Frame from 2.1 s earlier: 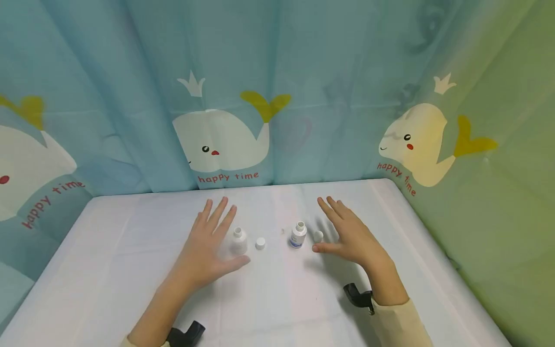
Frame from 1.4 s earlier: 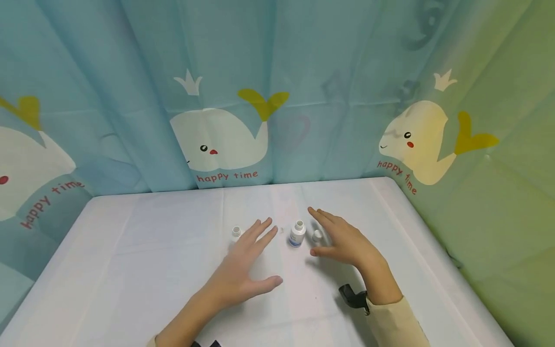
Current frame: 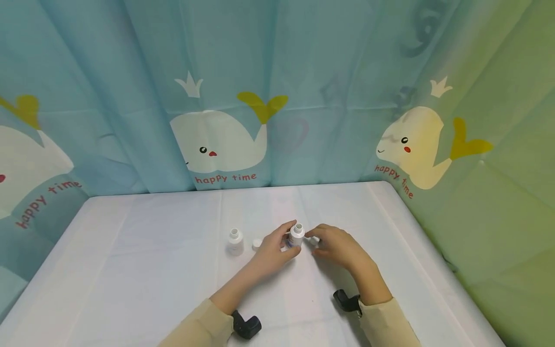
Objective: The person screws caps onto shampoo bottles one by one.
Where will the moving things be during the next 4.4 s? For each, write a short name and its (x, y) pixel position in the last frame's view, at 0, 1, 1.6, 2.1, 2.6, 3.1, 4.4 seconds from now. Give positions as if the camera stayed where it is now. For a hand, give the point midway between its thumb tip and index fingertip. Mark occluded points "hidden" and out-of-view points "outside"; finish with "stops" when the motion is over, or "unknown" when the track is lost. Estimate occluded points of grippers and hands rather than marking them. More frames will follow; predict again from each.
small white bottle with blue label: (296, 237) (289, 239) (280, 243) (279, 250) (276, 249) (274, 251) (269, 250)
white bottle cap: (315, 240) (310, 231) (299, 231) (293, 235) (289, 237) (294, 240) (288, 240)
left hand: (298, 234) (292, 239) (286, 243) (285, 250) (283, 249) (285, 252) (281, 249)
right hand: (311, 246) (307, 233) (299, 232) (293, 237) (292, 240) (294, 245) (286, 245)

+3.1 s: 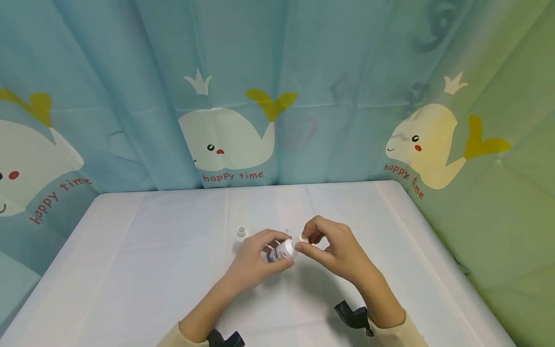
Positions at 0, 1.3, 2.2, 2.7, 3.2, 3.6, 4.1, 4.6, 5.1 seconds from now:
right hand: (302, 244) (294, 244) (292, 241) (295, 243) (293, 248) stops

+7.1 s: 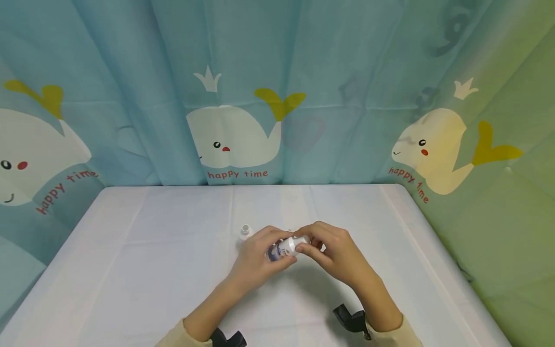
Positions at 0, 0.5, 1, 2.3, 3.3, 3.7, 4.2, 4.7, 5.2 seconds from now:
small white bottle with blue label: (282, 250) (294, 237) (309, 231) (312, 234) (312, 234) (312, 234) (312, 234) hidden hidden
white bottle cap: (301, 242) (303, 227) (314, 221) stops
white bottle cap: hidden hidden (266, 241) (266, 241) (266, 241) (266, 241) (270, 249) (273, 234) (269, 227)
left hand: (295, 249) (303, 235) (315, 228) (290, 220) (244, 227) (249, 234) (248, 239) (251, 235) (257, 239)
right hand: (296, 245) (302, 235) (313, 228) (319, 220) (264, 234) (261, 246) (267, 254) (271, 237) (271, 230)

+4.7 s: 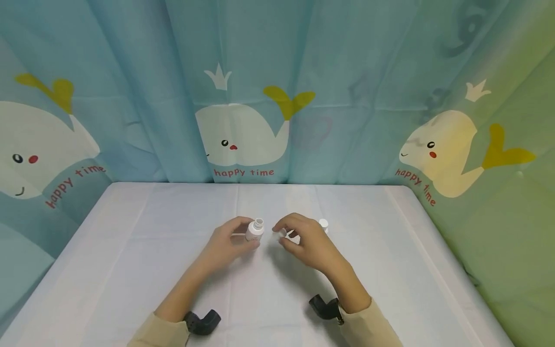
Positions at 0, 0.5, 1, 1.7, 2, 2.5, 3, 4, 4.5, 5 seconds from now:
small white bottle with blue stripe: (254, 231) (261, 238) (260, 241) stops
left hand: (257, 234) (264, 238) stops

